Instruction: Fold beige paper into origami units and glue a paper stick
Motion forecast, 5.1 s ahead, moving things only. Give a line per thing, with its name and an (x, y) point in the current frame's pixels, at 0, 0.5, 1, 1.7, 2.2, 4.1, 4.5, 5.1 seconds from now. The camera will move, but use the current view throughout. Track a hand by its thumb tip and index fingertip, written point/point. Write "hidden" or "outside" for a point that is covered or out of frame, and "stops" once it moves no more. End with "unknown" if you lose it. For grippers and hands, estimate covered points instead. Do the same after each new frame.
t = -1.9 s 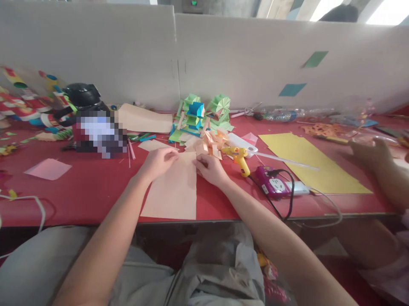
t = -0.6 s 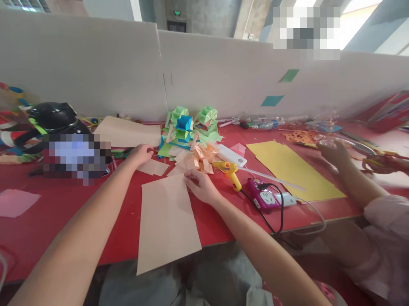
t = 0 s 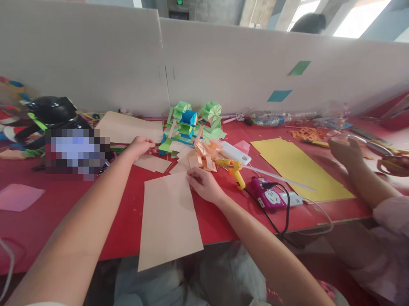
beige paper sheet: (169, 218) (169, 219) (169, 221) (169, 221) (170, 218) (169, 191) stops
green-handled scissors: (160, 151) (155, 146) (142, 134) (179, 156) (198, 170) (197, 181) stops
left hand: (158, 145)/(155, 144) (148, 142)/(146, 138) (106, 124)/(106, 115) (153, 139)/(156, 144) (173, 190)/(165, 181) (164, 158)/(160, 162) stops
right hand: (187, 178)/(188, 179) (188, 180)/(189, 179) (192, 172)/(188, 167) (184, 168)/(187, 166) (186, 172)/(197, 171) (190, 190)/(202, 189) stops

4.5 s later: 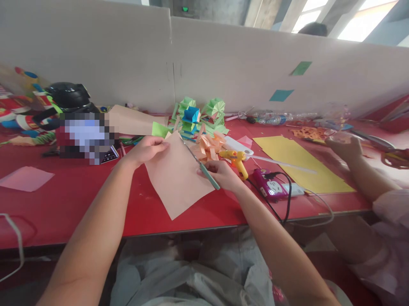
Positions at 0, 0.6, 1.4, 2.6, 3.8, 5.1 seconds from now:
beige paper sheet: (178, 175) (177, 173) (172, 165) (172, 166) (174, 170) (176, 173)
left hand: (173, 145)/(166, 151) (172, 144)/(165, 151) (162, 138)/(154, 145) (162, 140)/(158, 145) (165, 141)/(158, 147) (168, 143)/(161, 150)

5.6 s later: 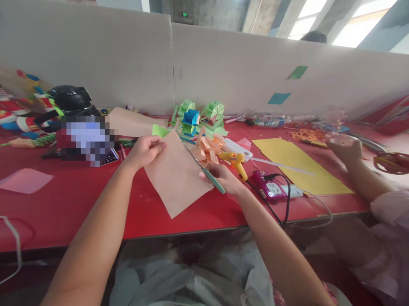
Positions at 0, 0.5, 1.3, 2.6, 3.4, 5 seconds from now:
beige paper sheet: (176, 174) (178, 177) (180, 180) (180, 183) (178, 183) (174, 189)
left hand: (168, 145)/(162, 151) (173, 147)/(163, 153) (175, 150)/(167, 157) (177, 153)/(170, 158) (173, 151)/(167, 157) (169, 160)/(165, 162)

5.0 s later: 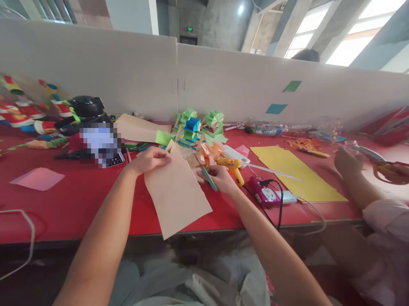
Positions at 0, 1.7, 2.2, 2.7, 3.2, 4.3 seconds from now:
beige paper sheet: (175, 190) (193, 167) (189, 168) (191, 171) stops
green-handled scissors: (204, 171) hidden hidden hidden hidden (181, 181)
left hand: (172, 163)/(168, 165) (188, 156)/(190, 151) (191, 159)/(188, 153) (190, 159)/(182, 152) (188, 157)/(184, 154) (189, 157)/(187, 155)

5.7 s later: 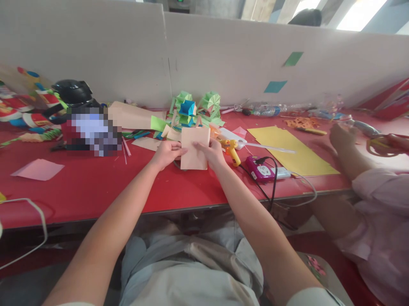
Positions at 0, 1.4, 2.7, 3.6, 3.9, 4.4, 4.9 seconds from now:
beige paper sheet: (195, 148) (194, 148) (187, 148) (177, 139) (186, 134) (188, 146) (181, 154)
left hand: (191, 151)/(187, 149) (191, 153)/(187, 149) (182, 152)/(178, 148) (169, 130)/(169, 136) (163, 126)/(163, 136) (175, 147)/(172, 138) (172, 137)/(171, 139)
right hand: (193, 141)/(196, 141) (192, 143)/(196, 142) (202, 133)/(201, 134) (185, 152)/(185, 136) (201, 135)/(195, 135) (201, 137)/(198, 136) (189, 153)/(179, 143)

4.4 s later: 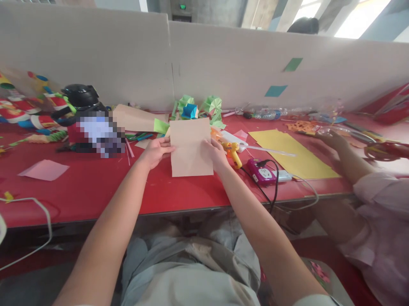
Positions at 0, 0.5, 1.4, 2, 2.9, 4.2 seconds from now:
beige paper sheet: (191, 148) (184, 156) (181, 156) (177, 147) (180, 139) (178, 170)
left hand: (178, 149)/(176, 141) (175, 139)/(174, 141) (181, 143)/(179, 142) (172, 138)/(171, 137) (172, 137)/(166, 134) (165, 152)/(162, 148)
right hand: (203, 140)/(201, 139) (192, 155)/(182, 145) (186, 159)/(178, 148) (186, 157)/(187, 139) (190, 150)/(191, 152) (191, 173)/(182, 163)

